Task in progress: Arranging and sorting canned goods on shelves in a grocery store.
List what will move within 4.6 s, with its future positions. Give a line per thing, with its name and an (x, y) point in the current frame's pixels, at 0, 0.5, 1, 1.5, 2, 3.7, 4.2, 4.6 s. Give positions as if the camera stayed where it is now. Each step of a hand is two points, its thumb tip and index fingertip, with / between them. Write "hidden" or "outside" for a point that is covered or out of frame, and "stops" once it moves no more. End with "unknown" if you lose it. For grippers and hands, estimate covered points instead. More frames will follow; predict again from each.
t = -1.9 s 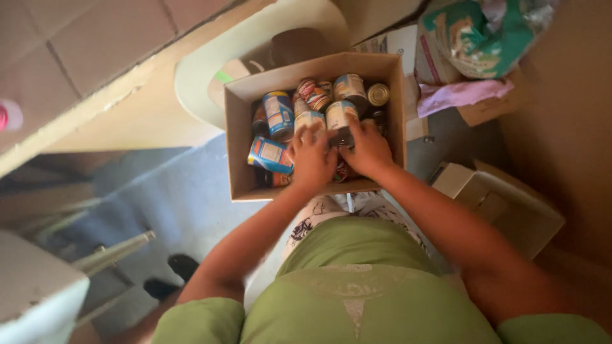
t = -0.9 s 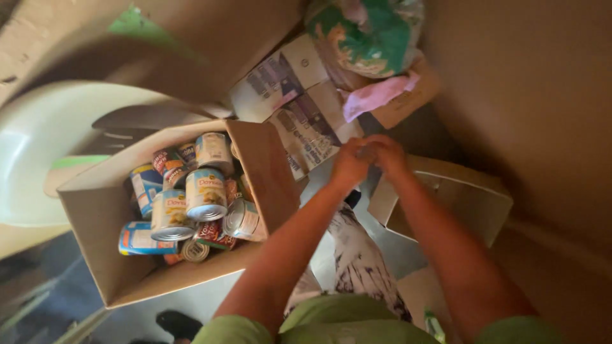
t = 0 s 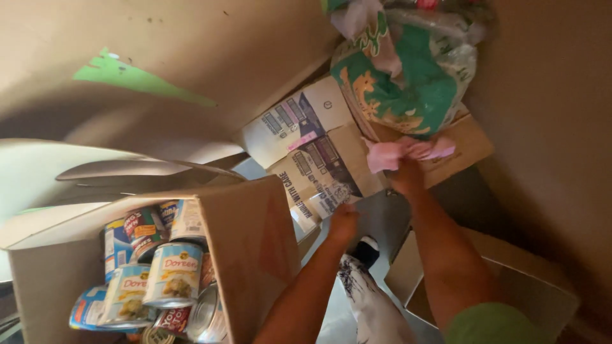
pink cloth: (406, 152) (378, 208) (208, 313) outside outside hidden hidden hidden
left hand: (356, 210)/(354, 206) (367, 235)/(379, 230) outside outside outside unknown
right hand: (384, 169)/(393, 158) (419, 237)/(412, 238) outside outside outside unknown

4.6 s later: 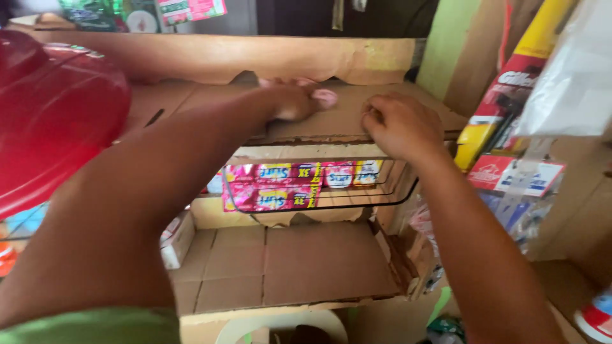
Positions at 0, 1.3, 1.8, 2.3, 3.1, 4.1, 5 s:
pink cloth: (311, 96) (344, 86) (338, 148) (326, 257) outside outside outside
left hand: (332, 119)/(331, 100) (355, 108)/(344, 93) unknown
right hand: (365, 122)/(367, 115) (381, 104)/(388, 102) unknown

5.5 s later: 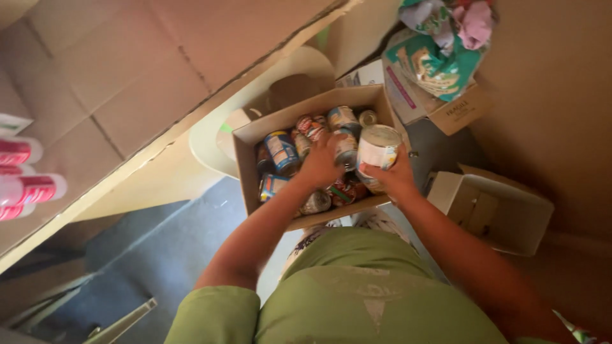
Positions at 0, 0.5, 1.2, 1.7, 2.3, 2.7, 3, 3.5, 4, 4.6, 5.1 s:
light blue and white Doreen can: (378, 151) (386, 134) (358, 68) outside outside outside outside outside outside outside outside
light blue and white Doreen can: (344, 149) (335, 158) (299, 113) (216, 3) (214, 9) outside outside outside outside (226, 3) outside
left hand: (344, 165)/(344, 135) (338, 168)/(338, 145) (277, 106)/(273, 97) outside (235, 17)/outside outside outside (224, 2)/outside (242, 16)/outside (246, 23)/outside (258, 20)/outside
right hand: (363, 167)/(380, 139) (371, 149)/(383, 125) (358, 77)/(342, 69) outside (274, 27)/outside (271, 28)/outside (273, 26)/outside (269, 26)/outside (271, 26)/outside outside outside

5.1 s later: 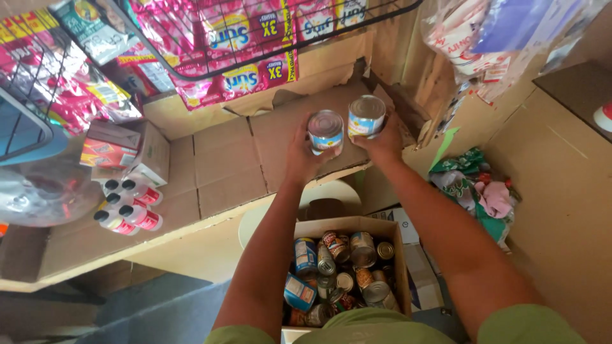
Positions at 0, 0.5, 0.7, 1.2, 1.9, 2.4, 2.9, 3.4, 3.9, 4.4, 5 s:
light blue and white Doreen can: (366, 118) (330, 107) (327, 106) (335, 97) (346, 64) (355, 43) hidden hidden hidden hidden (352, 55)
light blue and white Doreen can: (325, 132) (328, 143) (328, 142) (336, 132) (349, 94) (359, 77) hidden hidden hidden hidden (352, 85)
light blue and white Doreen can: (362, 248) (362, 248) (362, 248) (362, 248) (362, 248) (362, 248) (362, 248) (362, 248) (364, 238) (354, 237) (269, 174)
light blue and white Doreen can: (380, 296) (380, 296) (380, 296) (380, 296) (380, 296) (380, 296) (380, 296) (380, 296) (374, 295) (369, 270) (316, 141)
left hand: (336, 148)/(307, 112) (335, 152)/(313, 122) (335, 152)/(315, 124) (345, 141)/(323, 115) (358, 107)/(339, 88) (365, 92)/(350, 80) (357, 136)/(354, 123) (353, 270)/(355, 252) (379, 254)/(364, 227) (353, 244)/(347, 222) (245, 182)/(280, 159)
right hand: (352, 136)/(379, 107) (334, 134)/(335, 92) (333, 135)/(327, 107) (352, 138)/(363, 113) (361, 129)/(365, 111) (362, 123)/(366, 107) (367, 135)/(368, 119) (361, 260)/(362, 239) (371, 318)/(367, 279) (364, 285)/(368, 250) (311, 149)/(319, 111)

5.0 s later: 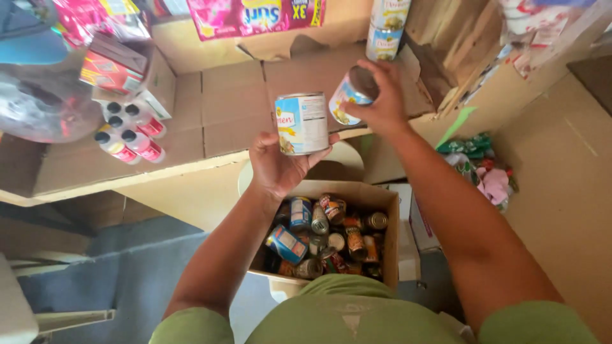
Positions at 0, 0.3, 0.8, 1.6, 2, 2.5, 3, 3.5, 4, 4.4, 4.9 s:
light blue and white Doreen can: (301, 123) (301, 97) (314, 95) (322, 109) (325, 105) (357, 71) (370, 39) (368, 31) hidden hidden hidden
light blue and white Doreen can: (353, 97) (351, 92) (353, 97) (329, 69) (332, 67) (366, 31) outside (376, 1) hidden hidden hidden
tall blue Angel milk can: (286, 244) (286, 244) (286, 244) (286, 244) (286, 244) (286, 244) (286, 244) (286, 244) (286, 244) (297, 225) (308, 227)
left hand: (274, 128)/(314, 108) (304, 106)/(289, 82) (326, 116)/(289, 67) (336, 124)/(315, 88) (339, 119)/(319, 85) (367, 84)/(344, 58) (378, 55)/(352, 32) (372, 52)/(346, 23) (372, 146)/(381, 131) (289, 230)/(293, 205) (292, 231)/(307, 206)
right hand: (344, 106)/(362, 62) (346, 111)/(367, 63) (349, 115)/(365, 79) (326, 97)/(342, 57) (329, 104)/(346, 66) (373, 94)/(385, 79) (383, 98)/(392, 74) (379, 96)/(391, 68) unknown

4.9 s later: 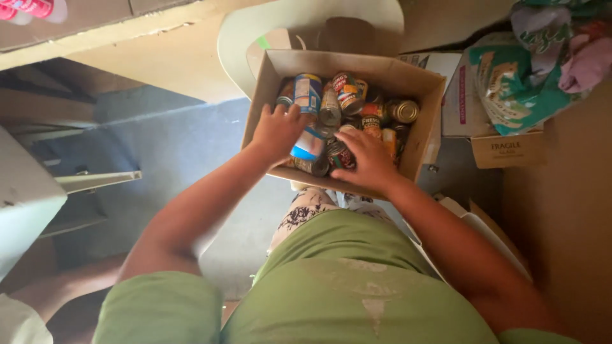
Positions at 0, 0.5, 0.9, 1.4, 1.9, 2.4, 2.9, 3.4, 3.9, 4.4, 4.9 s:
tall blue Angel milk can: (306, 143) (371, 134) (375, 146) (379, 131) (410, 49) outside outside outside outside outside outside
tall blue Angel milk can: (307, 95) (311, 92) (309, 94) (308, 100) outside outside outside outside outside stops
left hand: (287, 147)/(305, 116) (320, 109)/(312, 82) (331, 126)/(323, 95) (320, 130)/(318, 103) outside outside outside outside outside outside outside
right hand: (338, 169)/(340, 135) (368, 152)/(379, 126) (384, 152)/(386, 136) (386, 138)/(385, 124) (422, 67)/(411, 31) outside outside outside outside outside outside

